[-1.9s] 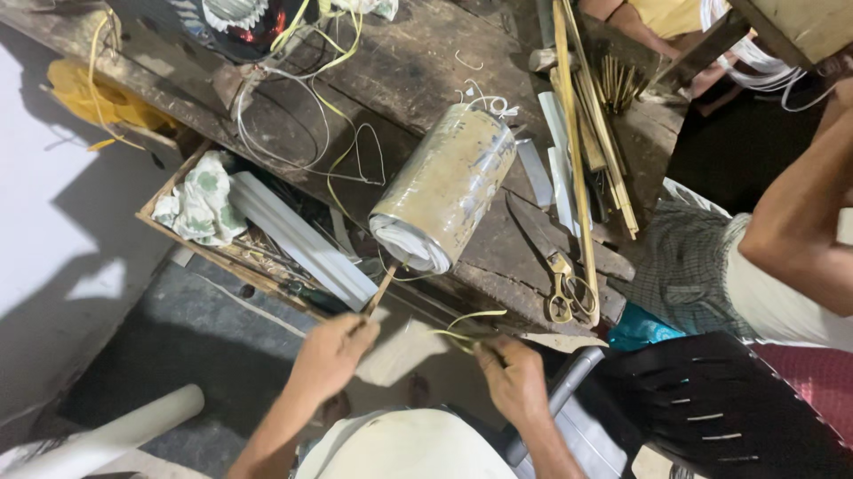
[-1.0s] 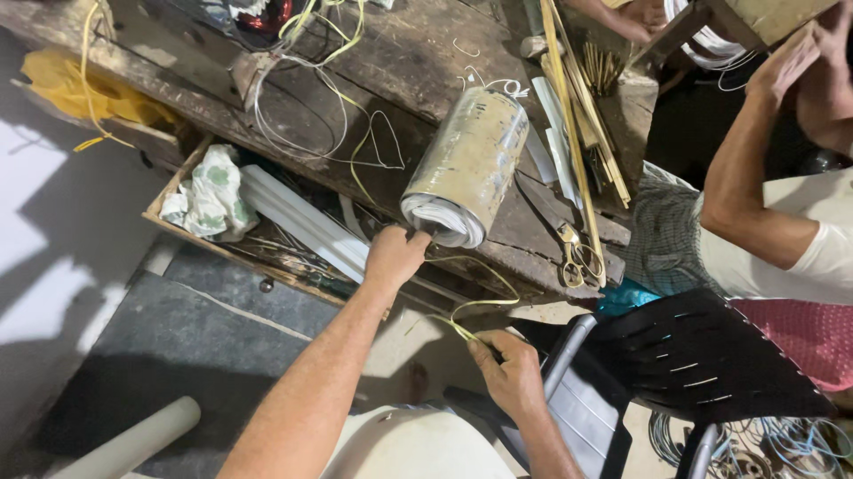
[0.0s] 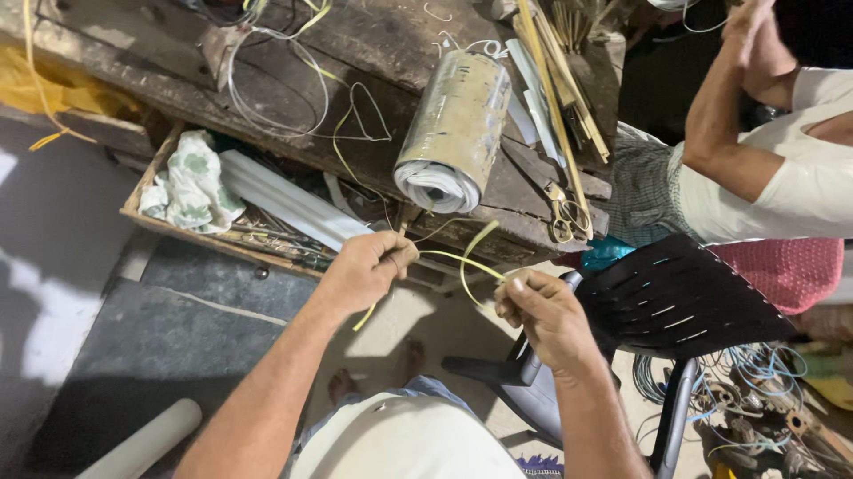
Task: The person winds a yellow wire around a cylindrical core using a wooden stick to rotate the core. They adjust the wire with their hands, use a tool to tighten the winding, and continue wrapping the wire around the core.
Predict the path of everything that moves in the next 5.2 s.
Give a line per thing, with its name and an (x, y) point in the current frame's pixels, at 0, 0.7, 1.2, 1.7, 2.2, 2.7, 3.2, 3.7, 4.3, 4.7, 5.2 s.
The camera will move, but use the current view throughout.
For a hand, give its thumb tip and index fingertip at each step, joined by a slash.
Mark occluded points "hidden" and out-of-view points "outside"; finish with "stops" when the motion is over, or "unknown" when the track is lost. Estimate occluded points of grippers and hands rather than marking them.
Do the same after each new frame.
yellow binding strip: (467, 262) (455, 274) (449, 307) (473, 285) (426, 242) (413, 227) (414, 221) (408, 240) (410, 257) (397, 256) (382, 194)
left hand: (413, 258)/(412, 260) (411, 298)/(412, 292) (453, 259)/(447, 247) (461, 253)/(457, 249) (429, 218)/(429, 214) (414, 215)/(422, 191) (402, 211)/(408, 193) (437, 196)/(432, 187) (430, 180)/(418, 167) (429, 166)/(423, 170) (379, 201)/(375, 218)
right hand: (515, 284)/(505, 298) (535, 261)/(522, 275) (457, 270)/(450, 259) (472, 247)/(475, 239) (432, 237)/(428, 234) (440, 191)/(444, 184) (439, 176)/(447, 171) (431, 190)/(426, 179) (425, 202)/(415, 193) (421, 195)/(416, 181) (427, 225)/(424, 214)

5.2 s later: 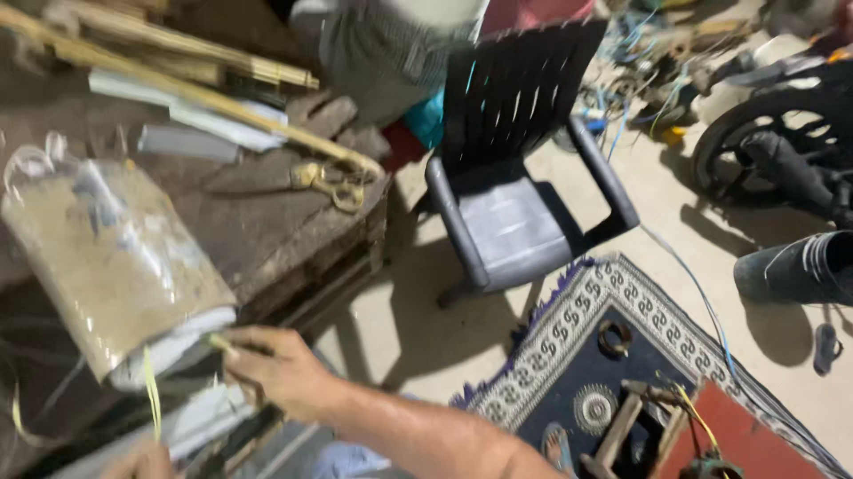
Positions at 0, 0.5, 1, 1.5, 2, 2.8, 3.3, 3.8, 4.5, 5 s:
yellow binding strip: (155, 392) (205, 362) (172, 377) (140, 372) (160, 373) (156, 378) (153, 383) (170, 386) (158, 408) (228, 414)
left hand: (168, 391)/(188, 403) (115, 378)/(114, 384) (80, 398)/(68, 386) (63, 412)/(46, 401) (158, 405)/(160, 386) (138, 424)/(139, 407) (148, 427)/(133, 416) (134, 469)/(135, 462) outside/(123, 469) (180, 425)/(168, 420)
right hand: (230, 356)/(218, 347) (269, 402)/(237, 402) (240, 398)/(212, 391) (206, 387)/(197, 377) (213, 393)/(182, 384) (199, 378)/(184, 372) (182, 413)/(175, 403) (201, 344)/(226, 325) (203, 433)/(231, 437) (298, 382)/(296, 398)

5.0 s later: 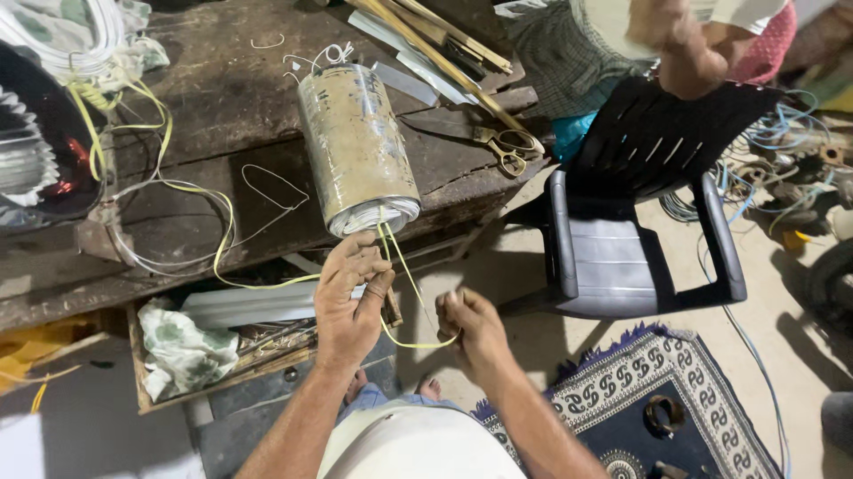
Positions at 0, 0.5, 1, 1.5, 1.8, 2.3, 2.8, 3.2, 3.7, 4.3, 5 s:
yellow binding strip: (407, 286) (402, 274) (402, 276) (407, 291) (412, 254) (409, 235) (411, 243) (417, 247) (425, 247) (408, 254) (381, 232)
left hand: (390, 273)/(387, 265) (381, 274)/(380, 272) (384, 261)/(381, 261) (381, 257)/(380, 260) (378, 236)/(387, 240) (390, 213)/(406, 234) (387, 208)/(400, 233) (361, 211)/(395, 239) (374, 214)/(397, 238) (395, 253)/(407, 247) (387, 277)/(385, 266)
right hand: (449, 290)/(443, 302) (406, 297)/(397, 288) (407, 318)/(415, 320) (404, 328)/(413, 336) (404, 272)/(405, 288) (394, 245)/(392, 263) (390, 258)/(394, 274) (435, 224)/(434, 258) (447, 233)/(437, 266) (415, 279)/(410, 294) (431, 276)/(384, 223)

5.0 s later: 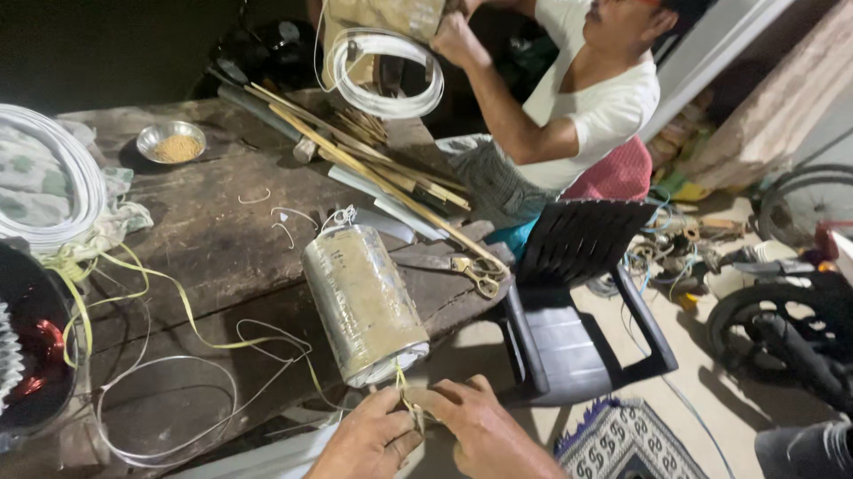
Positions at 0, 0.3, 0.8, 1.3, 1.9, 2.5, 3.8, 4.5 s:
yellow binding strip: (405, 394) (412, 392) (415, 385) (422, 380) (424, 370) (423, 359) (421, 341) (417, 335)
left hand: (418, 441)/(414, 429) (409, 460)/(404, 452) (428, 455)/(412, 451) (404, 409)/(414, 405) (369, 395)/(365, 391) (365, 402)/(369, 381) (394, 388)/(396, 380) (428, 409)/(427, 383)
right hand: (462, 433)/(409, 386) (446, 423)/(416, 397) (439, 409)/(426, 395) (431, 391)/(422, 387) (460, 368)/(460, 358) (460, 378)/(466, 366) (429, 287)/(434, 313) (406, 342)/(408, 347)

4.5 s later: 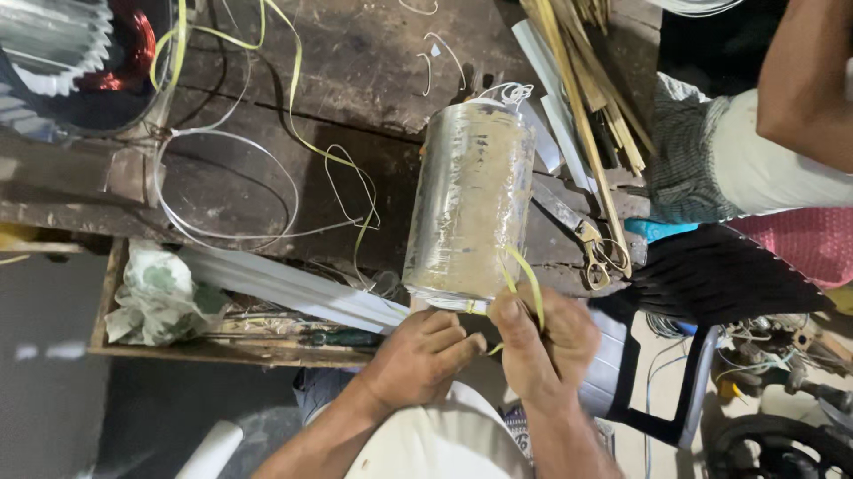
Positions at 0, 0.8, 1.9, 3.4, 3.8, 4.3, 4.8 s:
yellow binding strip: (513, 293) (493, 312) (463, 389) (428, 344) (447, 406) (405, 374) (484, 405)
left hand: (466, 365)/(485, 343) (471, 350)/(489, 336) (446, 332)/(453, 316) (454, 343)/(445, 337) (486, 370)/(474, 353) (406, 351)/(408, 348) (441, 383)/(459, 380)
right hand: (507, 303)/(502, 306) (482, 331)/(492, 332) (477, 434)/(497, 429) (474, 359)/(476, 353) (478, 309)/(453, 289) (505, 307)/(508, 314) (488, 329)/(479, 331)

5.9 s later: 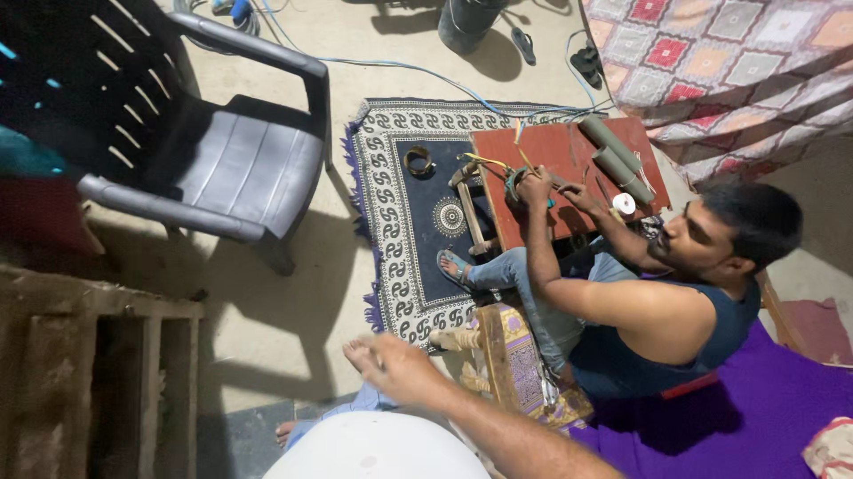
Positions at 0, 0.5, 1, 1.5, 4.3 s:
right hand: (366, 363)/(366, 336) (460, 240)/(500, 207) (498, 247)/(513, 239) (388, 269)/(389, 243) (605, 92)/(597, 107)

